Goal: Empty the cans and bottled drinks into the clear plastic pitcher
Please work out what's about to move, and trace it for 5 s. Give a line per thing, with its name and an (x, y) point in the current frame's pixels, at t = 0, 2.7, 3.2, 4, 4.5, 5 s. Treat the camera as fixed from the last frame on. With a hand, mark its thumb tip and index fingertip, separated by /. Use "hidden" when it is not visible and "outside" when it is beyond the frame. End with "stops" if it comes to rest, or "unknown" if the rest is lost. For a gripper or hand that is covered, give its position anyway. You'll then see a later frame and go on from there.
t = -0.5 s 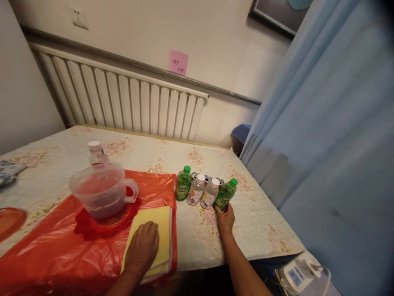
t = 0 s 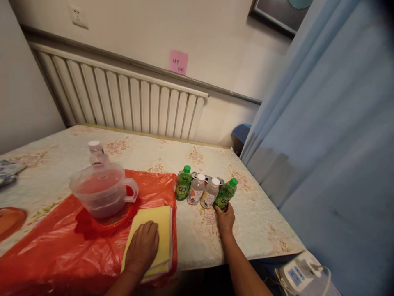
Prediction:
clear bottle with red label: (99, 161) (99, 161) (96, 170) (150, 149) (154, 219) (141, 236)
white bottle cap: (94, 146) (94, 146) (96, 152) (162, 133) (160, 190) (143, 204)
right hand: (217, 206)/(223, 201) (113, 155)/(118, 153) (91, 159)/(84, 150) (143, 138)/(152, 133) (140, 195)/(150, 192) (125, 214)/(130, 206)

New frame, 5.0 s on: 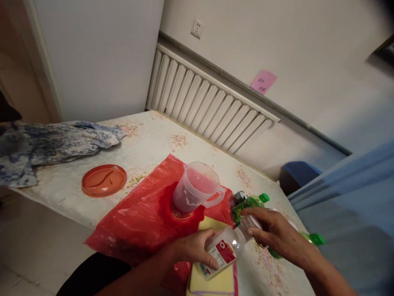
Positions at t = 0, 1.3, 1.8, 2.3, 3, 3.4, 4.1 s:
clear bottle with red label: (225, 249) (222, 258) (222, 260) (219, 257) (217, 252) (219, 249) (201, 202)
white bottle cap: (256, 224) (222, 223) (216, 227) (211, 230) stops
clear plastic pitcher: (195, 188) (195, 188) (195, 188) (195, 188) (192, 186) (209, 172) (242, 169)
left hand: (218, 275)/(224, 244) (211, 284)/(218, 253) (209, 289)/(216, 255) (205, 285)/(213, 251) (202, 284)/(211, 248) (203, 281)/(211, 246) (196, 220)/(199, 199)
right hand: (246, 228)/(238, 218) (216, 222)/(214, 212) unknown

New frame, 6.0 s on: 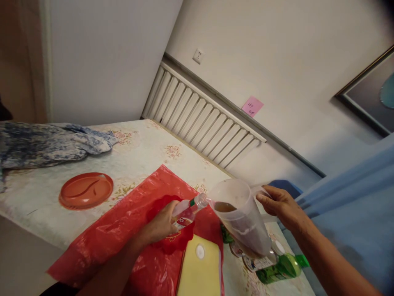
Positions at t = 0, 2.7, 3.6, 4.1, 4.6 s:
right hand: (256, 194)/(259, 202) (251, 191)/(264, 199) (250, 190)/(262, 197) (250, 189)/(259, 197) (253, 195)/(259, 203)

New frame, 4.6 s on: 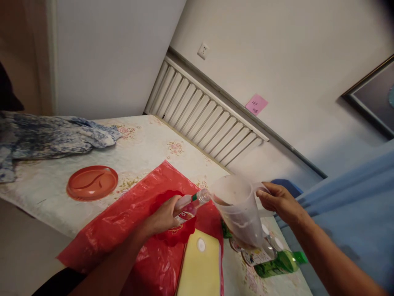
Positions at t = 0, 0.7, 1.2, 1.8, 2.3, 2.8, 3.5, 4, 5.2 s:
clear bottle with red label: (188, 207) (179, 186) (171, 183) (161, 179) (164, 212) (189, 247) outside outside outside
white bottle cap: (201, 244) (201, 244) (201, 244) (201, 244) (210, 249) (279, 289) outside outside outside
clear plastic pitcher: (239, 212) (216, 200) (192, 197) stops
left hand: (179, 221)/(185, 203) (179, 199)/(176, 180) unknown
right hand: (256, 191)/(261, 199) (249, 193)/(248, 207) (221, 193)/(220, 205) (211, 222)/(212, 221) (206, 252)/(203, 242) (255, 280)/(248, 257) outside/(294, 279) outside/(283, 288) outside/(272, 288)

